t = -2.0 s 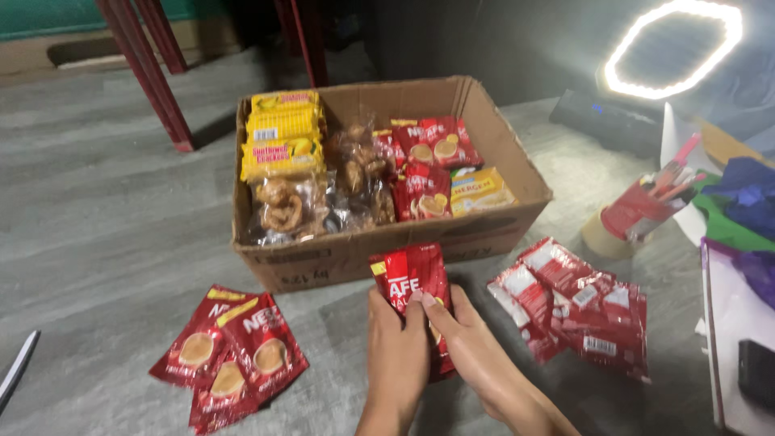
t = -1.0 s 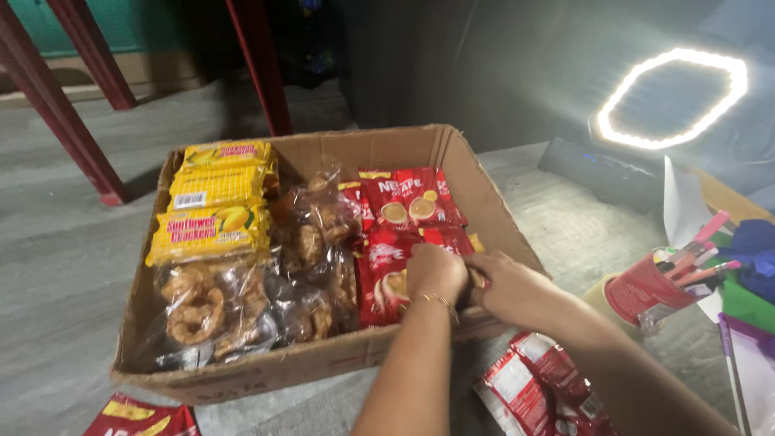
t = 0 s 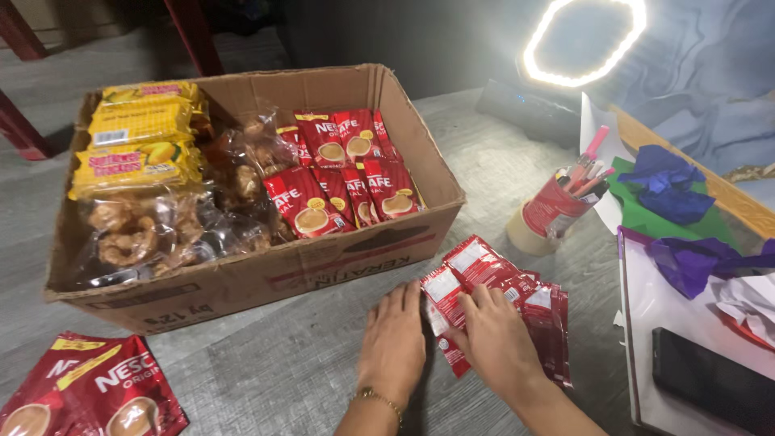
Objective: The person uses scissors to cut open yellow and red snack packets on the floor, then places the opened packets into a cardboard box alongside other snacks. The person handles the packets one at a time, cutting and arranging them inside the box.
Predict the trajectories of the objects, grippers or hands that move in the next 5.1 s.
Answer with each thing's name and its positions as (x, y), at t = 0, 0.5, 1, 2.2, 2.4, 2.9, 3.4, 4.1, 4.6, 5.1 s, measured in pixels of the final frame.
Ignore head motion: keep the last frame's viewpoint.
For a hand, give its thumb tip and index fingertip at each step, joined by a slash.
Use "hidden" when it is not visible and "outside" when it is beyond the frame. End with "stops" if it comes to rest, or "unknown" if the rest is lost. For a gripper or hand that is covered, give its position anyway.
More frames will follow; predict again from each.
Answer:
red Nescafe sachet with yellow strip: (448, 312) (427, 341) (375, 370) (107, 434) (107, 434) (107, 434) (107, 434) hidden hidden hidden
red Nescafe sachet: hidden hidden (382, 419) outside (310, 419) (316, 389) outside outside outside outside
red Nescafe sachet with yellow strip: (482, 266) (482, 266) (482, 266) (482, 266) (477, 273) (433, 298) (362, 394) (115, 404) outside outside
red Nescafe sachet: hidden hidden hidden hidden hidden (502, 297) (502, 297) (502, 297) (507, 293) (382, 345)
left hand: (415, 322)/(412, 282) (408, 316)/(394, 308) (361, 341)/(349, 337) (356, 358)/(352, 365) (359, 364)/(354, 368) (345, 355)/(345, 346) (343, 363)/(304, 348) (116, 375)/(81, 389) (234, 366)/(201, 334) (370, 347)/(361, 335)
right hand: (453, 331)/(463, 301) (437, 322)/(419, 325) (382, 344)/(385, 340) (409, 337)/(419, 313) (470, 299)/(490, 259) (458, 300)/(447, 292) (392, 377)/(385, 377) (316, 352)/(319, 336) (496, 320)/(517, 288) (408, 358)/(391, 343)

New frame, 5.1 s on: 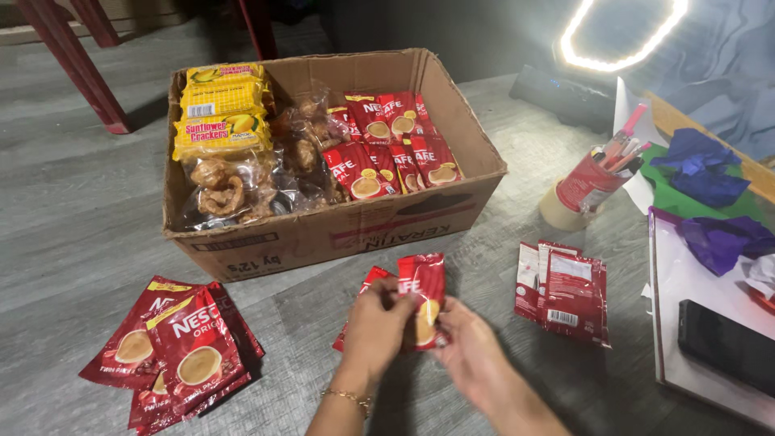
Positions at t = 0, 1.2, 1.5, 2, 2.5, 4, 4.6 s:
red Nescafe sachet with yellow strip: (530, 281) (494, 260) (422, 294) (382, 311) hidden hidden hidden
red Nescafe sachet: hidden (471, 254) (471, 254) (471, 254) (456, 256) (392, 306) hidden
red Nescafe sachet: hidden (528, 273) (528, 273) (528, 273) (528, 273) (536, 279) (390, 282)
left hand: (411, 298)/(402, 290) (407, 272)/(398, 267) (409, 275)/(399, 274) (371, 296)/(360, 286) (404, 274)/(384, 259) (381, 290)/(356, 241) (372, 257)/(362, 245)
right hand: (443, 314)/(427, 301) (503, 257)/(491, 255) (438, 283)/(419, 289) (468, 266)/(479, 279) (460, 265)/(464, 266) (511, 310)/(545, 293) (381, 327)/(375, 321)

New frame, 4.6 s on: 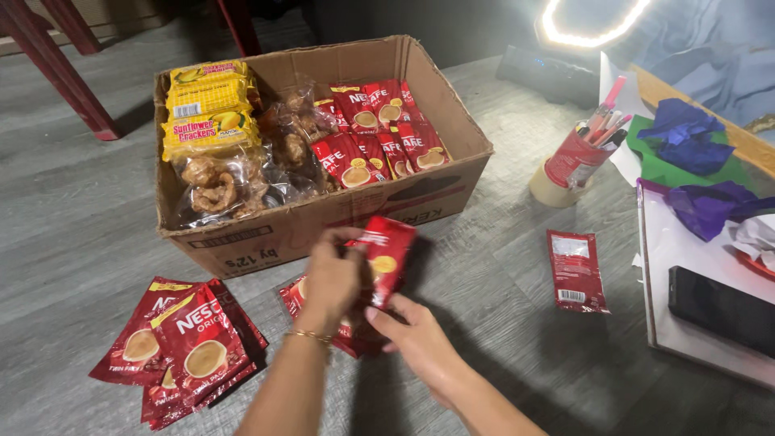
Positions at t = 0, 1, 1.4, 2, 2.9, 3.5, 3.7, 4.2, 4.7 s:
red Nescafe sachet: (381, 266) (359, 282) (399, 271) (402, 98) (388, 139) (393, 143) stops
red Nescafe sachet with yellow strip: (575, 271) (575, 271) (575, 271) (575, 271) (575, 271) (579, 266) (555, 249) (428, 156) (368, 143)
left hand: (365, 246)/(354, 236) (353, 277)/(356, 297) (393, 262)/(375, 262) (397, 118)/(372, 109) (397, 144)/(353, 121) (445, 170)/(425, 147) (441, 162)/(421, 143) (413, 145)/(410, 153) (351, 129)/(339, 132)
right hand: (377, 314)/(371, 308) (388, 311)/(400, 292) (426, 265)/(414, 261) (419, 108)/(409, 105) (470, 153)/(473, 127) (577, 275)/(583, 269) (568, 228)/(564, 215) (437, 130)/(427, 126) (366, 114)/(385, 105)

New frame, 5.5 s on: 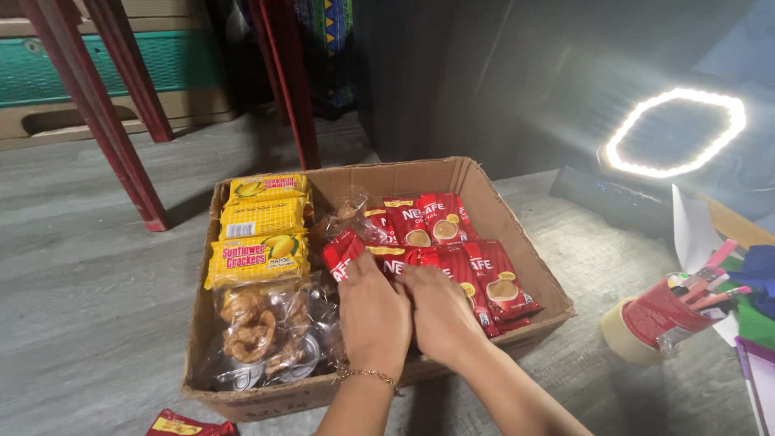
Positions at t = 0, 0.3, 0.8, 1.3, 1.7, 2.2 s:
left hand: (394, 283)/(370, 261) (391, 309)/(388, 297) (409, 311)/(383, 263) (369, 328)/(329, 291) (294, 311)/(257, 273) (264, 310)/(233, 275)
right hand: (419, 302)/(405, 270) (414, 318)/(405, 277) (419, 316)/(417, 282) (443, 335)/(450, 290) (469, 283)/(477, 244) (478, 269)/(487, 235)

